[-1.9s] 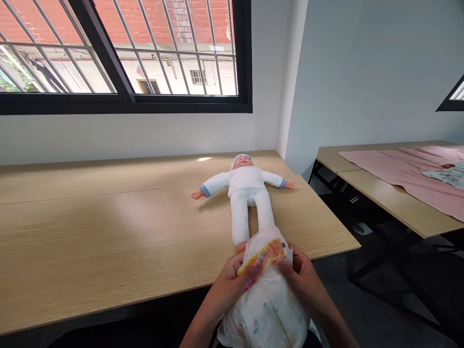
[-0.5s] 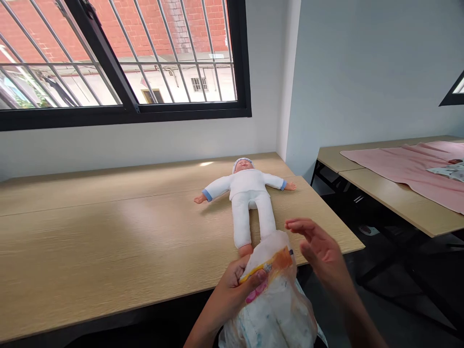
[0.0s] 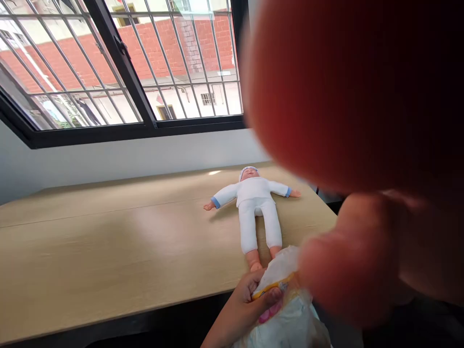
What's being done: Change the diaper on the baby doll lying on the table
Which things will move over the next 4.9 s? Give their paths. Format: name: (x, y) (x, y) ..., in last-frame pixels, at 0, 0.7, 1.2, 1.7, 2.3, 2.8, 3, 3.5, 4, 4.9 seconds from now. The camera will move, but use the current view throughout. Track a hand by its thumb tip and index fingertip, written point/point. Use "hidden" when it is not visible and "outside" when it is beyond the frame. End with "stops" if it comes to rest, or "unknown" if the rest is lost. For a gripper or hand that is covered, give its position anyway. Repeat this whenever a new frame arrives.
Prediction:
white printed diaper: (283, 304) (272, 285) (268, 283) (276, 270) (275, 272) (272, 276) (271, 271) stops
left hand: (284, 289)/(283, 294) (276, 267)/(274, 270) (269, 257)/(264, 258) (256, 263)/(248, 257) (252, 259)/(241, 258) (255, 259)/(244, 253) (254, 255)/(244, 249) (258, 267)/(250, 253) (256, 269)/(251, 251) (255, 271)/(253, 254)

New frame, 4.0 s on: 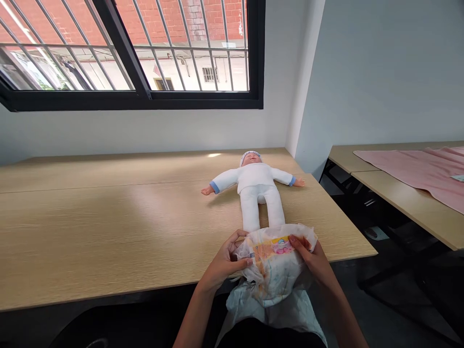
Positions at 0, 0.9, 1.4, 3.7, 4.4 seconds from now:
white printed diaper: (274, 263) (274, 264) (274, 263) (402, 189) (303, 223)
baby doll in white: (257, 187) (257, 187) (257, 187) (251, 185) (252, 167)
left hand: (256, 260)/(251, 240) (255, 262)/(253, 244) (255, 260)/(250, 243) (250, 229)/(267, 227) (237, 165)/(261, 166)
right hand: (290, 239)/(287, 239) (290, 239)/(288, 239) (290, 239)/(287, 238) (370, 200)/(369, 189) (284, 260)/(266, 238)

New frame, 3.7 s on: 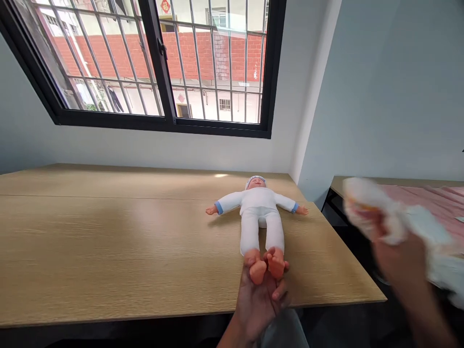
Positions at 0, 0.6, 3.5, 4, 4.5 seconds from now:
white printed diaper: (402, 227) (309, 254) (266, 238) hidden hidden
baby doll in white: (260, 210) (261, 194) (267, 210) (270, 195) (266, 211)
left hand: (256, 255)/(273, 254) (252, 192)/(272, 195) (263, 252)/(275, 266) (270, 213)/(288, 223) (257, 258)/(272, 274)
right hand: (373, 235)/(371, 224) (286, 296)/(267, 268) (262, 233)/(261, 218) unknown

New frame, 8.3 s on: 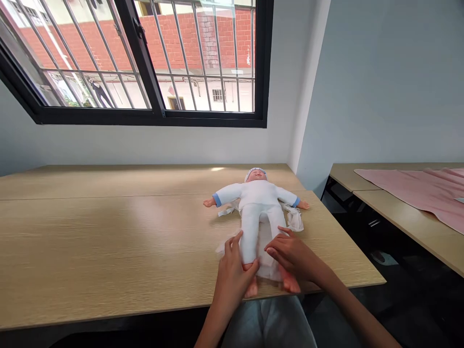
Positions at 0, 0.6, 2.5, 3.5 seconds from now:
white printed diaper: (264, 237) (264, 237) (264, 207) (261, 209)
right hand: (269, 250)/(269, 259) (294, 256)/(281, 253) (274, 192)/(276, 198) (278, 204)/(277, 195)

